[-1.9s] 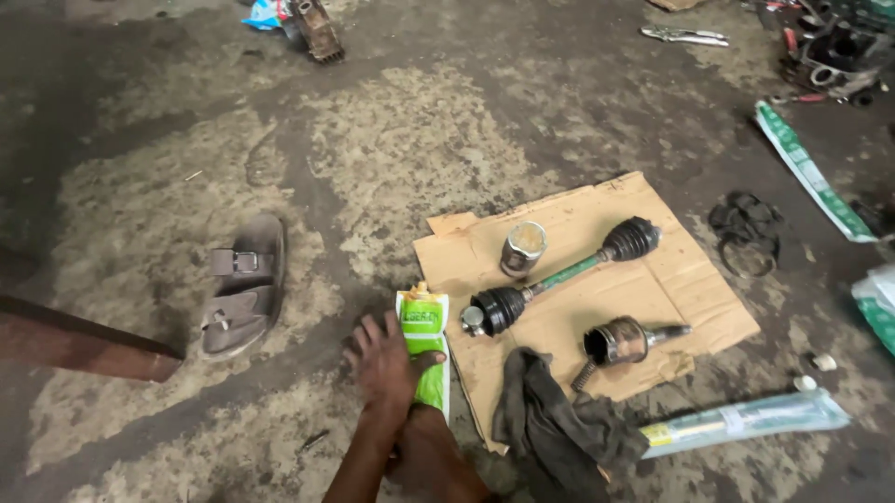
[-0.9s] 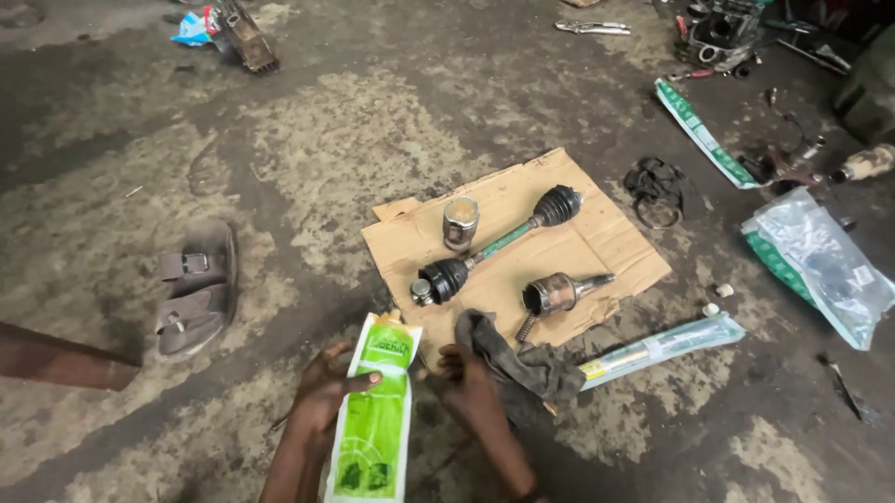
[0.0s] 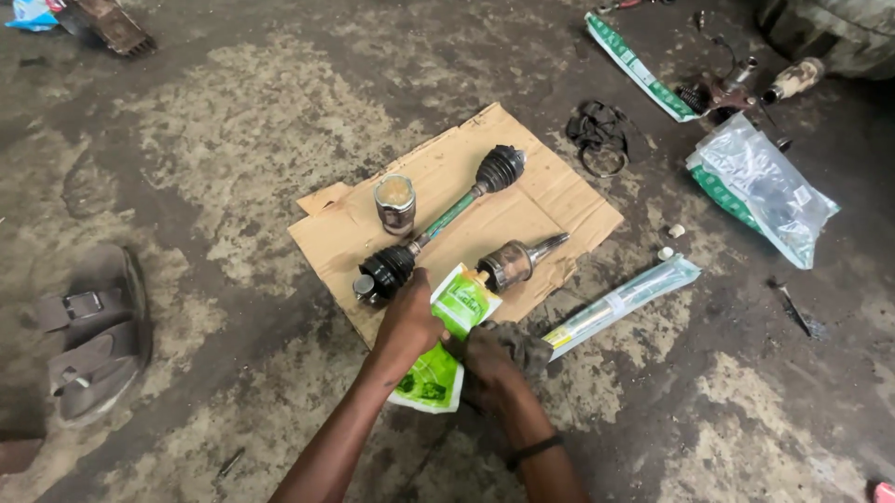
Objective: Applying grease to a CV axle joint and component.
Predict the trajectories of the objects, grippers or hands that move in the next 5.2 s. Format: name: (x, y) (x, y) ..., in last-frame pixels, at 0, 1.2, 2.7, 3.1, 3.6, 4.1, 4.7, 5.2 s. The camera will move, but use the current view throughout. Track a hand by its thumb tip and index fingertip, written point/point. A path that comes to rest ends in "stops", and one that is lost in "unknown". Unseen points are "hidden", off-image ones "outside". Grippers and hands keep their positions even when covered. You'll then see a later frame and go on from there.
green grease pouch: (443, 342) (462, 337) (466, 346) (463, 345) (459, 347) (458, 348) (448, 364) (523, 365)
metal CV joint housing with stub shaft: (513, 261) (513, 261) (513, 261) (513, 261) (513, 261) (513, 261) (502, 269) (524, 242)
left hand: (446, 332)/(426, 277) (450, 314)/(449, 270) (462, 300)/(458, 270) (461, 298)/(453, 265) (467, 299)/(457, 270) (456, 283)/(454, 267) (456, 273)/(446, 258) (498, 250)/(482, 211)
right hand: (444, 336)/(437, 335) (454, 327)/(461, 336) (463, 325)/(459, 321) (464, 321)/(455, 320) (469, 309)/(464, 318) (466, 319)/(474, 347) (505, 294)/(486, 264) (527, 279)/(530, 227)

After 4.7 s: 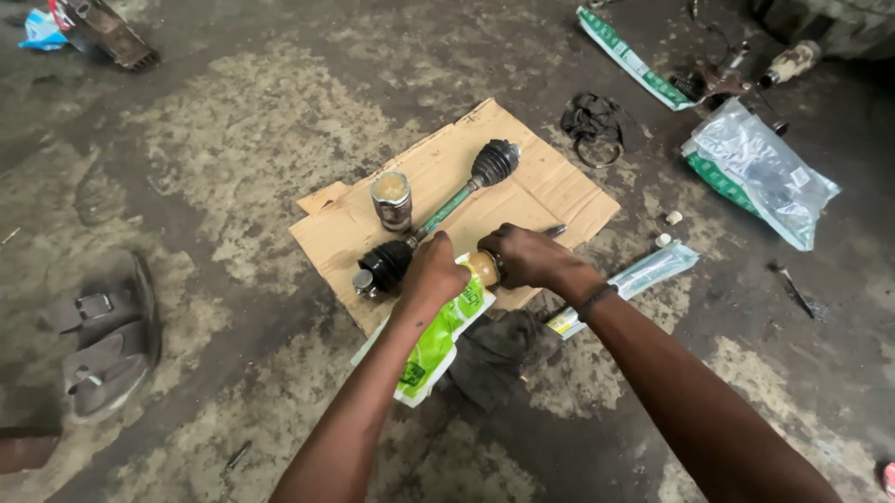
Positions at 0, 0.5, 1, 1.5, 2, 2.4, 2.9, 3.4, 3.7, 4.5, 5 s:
green grease pouch: (438, 333) (489, 313) (535, 250) (546, 264) (526, 275) (515, 311) (428, 385) (582, 354) stops
metal CV joint housing with stub shaft: (501, 261) (527, 234) (544, 222) (553, 217) (561, 212) (566, 207) (562, 210) (565, 222) (573, 212) stops
left hand: (454, 263)/(445, 250) (493, 237)/(477, 200) (515, 202)/(510, 182) (521, 197)/(514, 180) (476, 246)/(470, 198) (465, 298)/(468, 259) (431, 358)/(434, 316) (556, 262)/(572, 176) (564, 270)/(591, 182) (550, 255)/(579, 198) (548, 244)/(590, 206)
right hand: (502, 283)/(483, 255) (521, 265)/(523, 214) (533, 252)/(543, 199) (544, 251)/(557, 195) (553, 245)/(568, 193) (554, 236)/(570, 191) (550, 244)/(560, 195) (546, 250)/(560, 207) (549, 241)/(566, 202) stops

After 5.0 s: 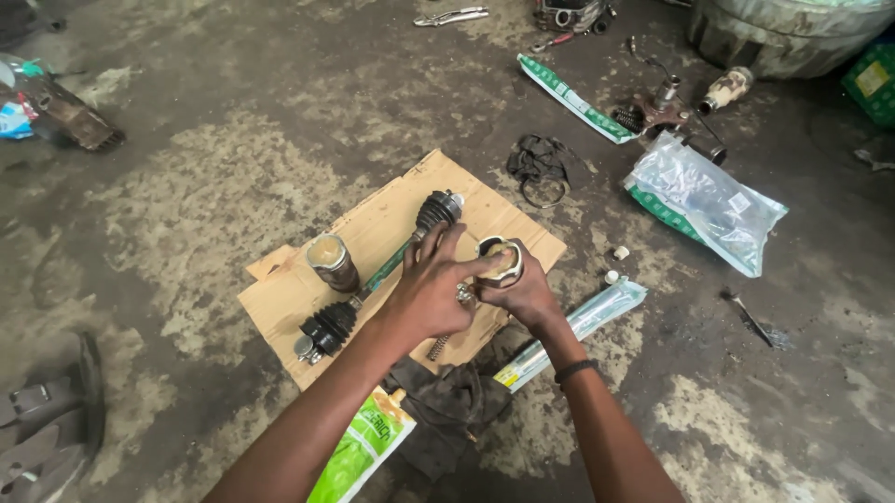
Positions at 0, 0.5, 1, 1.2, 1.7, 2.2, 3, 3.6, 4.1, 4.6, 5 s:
green grease pouch: (358, 451) (358, 451) (358, 451) (358, 451) (358, 451) (358, 451) (321, 497) outside outside (215, 499) (231, 488)
metal CV joint housing with stub shaft: (499, 261) (491, 265) (492, 263) (500, 261) (477, 269) (475, 269) (436, 328) (429, 367) stops
left hand: (466, 302)/(502, 261) (448, 309)/(479, 273) (455, 312)/(470, 211) (471, 299)/(482, 217) (445, 341)/(457, 270) (456, 354)/(463, 262) (345, 469)/(313, 376) (259, 486)/(203, 462) outside/(163, 471) (264, 467)/(164, 435) (266, 502)/(164, 461)
right hand: (476, 291)/(485, 252) (471, 297)/(482, 260) (469, 295)/(481, 256) (467, 287)/(484, 255) (457, 299)/(466, 261) (456, 298)/(467, 263) (440, 354)/(430, 302) (447, 383)/(413, 316) outside outside outside

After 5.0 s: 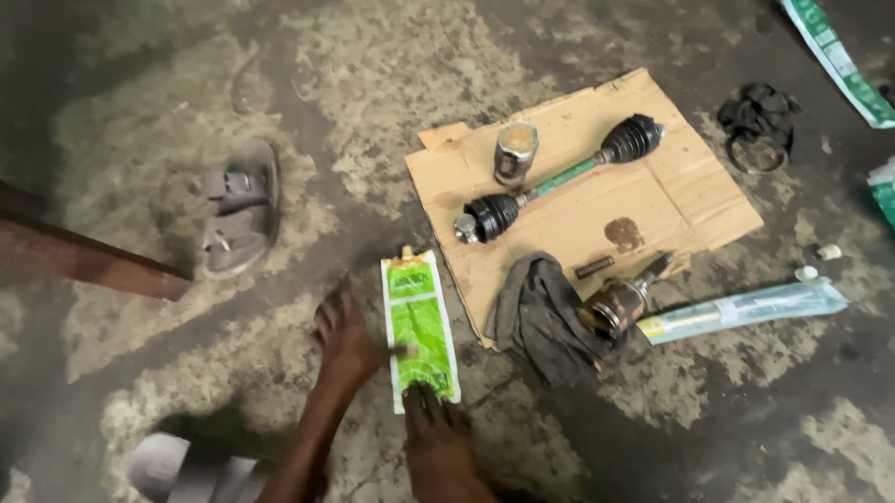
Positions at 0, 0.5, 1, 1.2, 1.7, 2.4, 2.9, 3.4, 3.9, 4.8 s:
green grease pouch: (420, 331) (425, 331) (433, 332) (431, 333) (438, 330) (430, 332) (437, 320) (435, 324) (438, 301) (433, 322)
left hand: (411, 352)/(342, 283) (418, 386)/(354, 308) (433, 333)/(362, 272) (449, 393)/(388, 300) (450, 319)/(383, 264) (439, 311)/(369, 254) (463, 379)/(408, 278) (453, 301)/(387, 240) (451, 326)/(393, 237) (455, 317)/(392, 250)
right hand: (404, 455)/(408, 398) (404, 462)/(418, 421) (405, 463)/(421, 427) (394, 464)/(423, 407) (397, 454)/(423, 414) (395, 455)/(414, 408) (395, 449)/(412, 399) (389, 451)/(419, 401) (408, 383)/(406, 376) (386, 411)/(393, 402)

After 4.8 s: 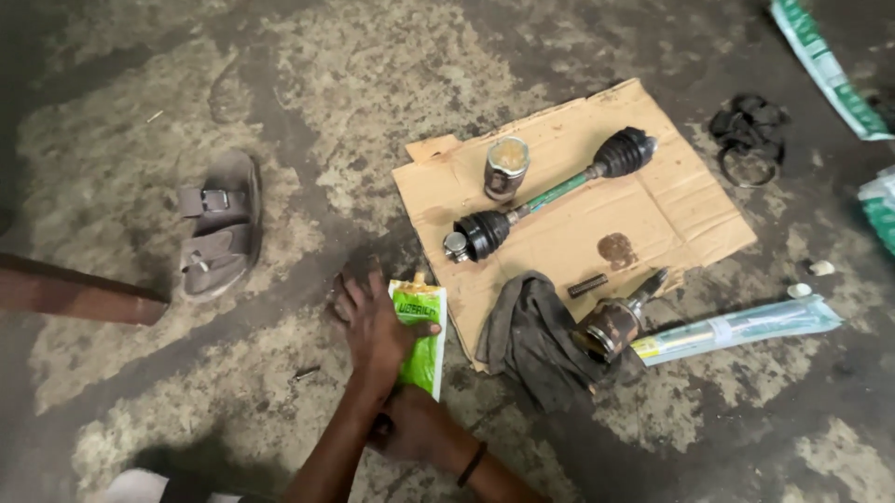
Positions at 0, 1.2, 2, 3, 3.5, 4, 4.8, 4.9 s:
green grease pouch: (418, 347) (412, 362) (426, 357) (412, 364) (417, 358) (475, 412) (541, 423) (550, 420)
left hand: (441, 334)/(373, 266) (415, 330)/(351, 274) (446, 341)/(386, 269) (403, 318)/(339, 269) (420, 331)/(360, 268) (485, 364)/(478, 308) (569, 365)/(558, 304) (580, 367)/(561, 306)
right hand: (372, 437)/(379, 426) (364, 458)/(383, 449) (364, 446)/(369, 434) (359, 454)/(382, 448) (370, 466)/(376, 457) (509, 420)/(516, 429) (575, 378)/(566, 371) (578, 372)/(567, 371)

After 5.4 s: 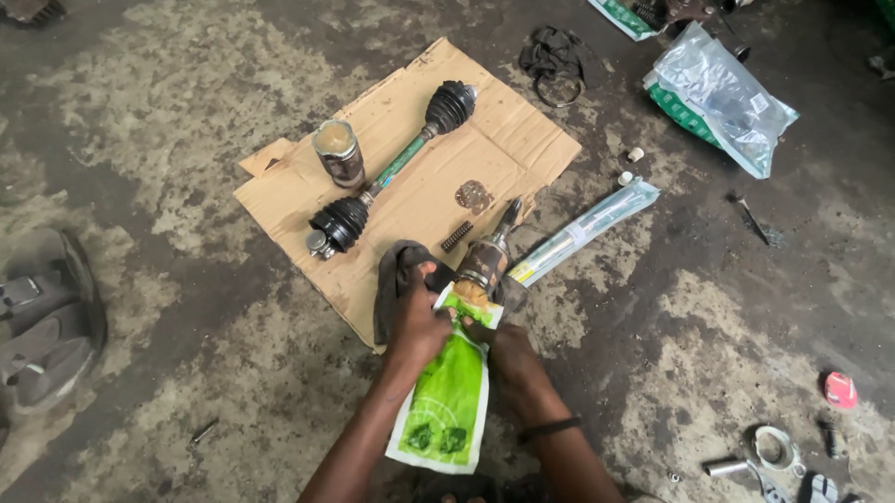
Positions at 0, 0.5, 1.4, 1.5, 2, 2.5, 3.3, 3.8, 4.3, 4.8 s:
green grease pouch: (446, 380) (448, 376) (449, 385) (456, 380) (449, 387) (443, 380) (424, 387) (351, 362) (329, 336) (349, 343)
metal CV joint housing with stub shaft: (485, 258) (485, 258) (485, 258) (485, 258) (485, 258) (485, 258) (485, 267) (476, 227) (474, 217) (460, 212)
left hand: (449, 311)/(429, 267) (468, 313)/(438, 261) (459, 316)/(422, 273) (461, 316)/(426, 272) (448, 321)/(417, 271) (450, 303)/(430, 269) (438, 308)/(422, 258) (400, 270)/(380, 190) (434, 247)/(459, 140) (457, 279)/(500, 200)
right hand: (469, 325)/(462, 330) (469, 321)/(468, 336) (472, 321)/(472, 324) (477, 318)/(475, 321) (478, 326)/(471, 330) (464, 328)/(456, 325) (497, 281)/(457, 250) (484, 275)/(462, 212) (452, 258)/(465, 201) (465, 237)/(476, 227)

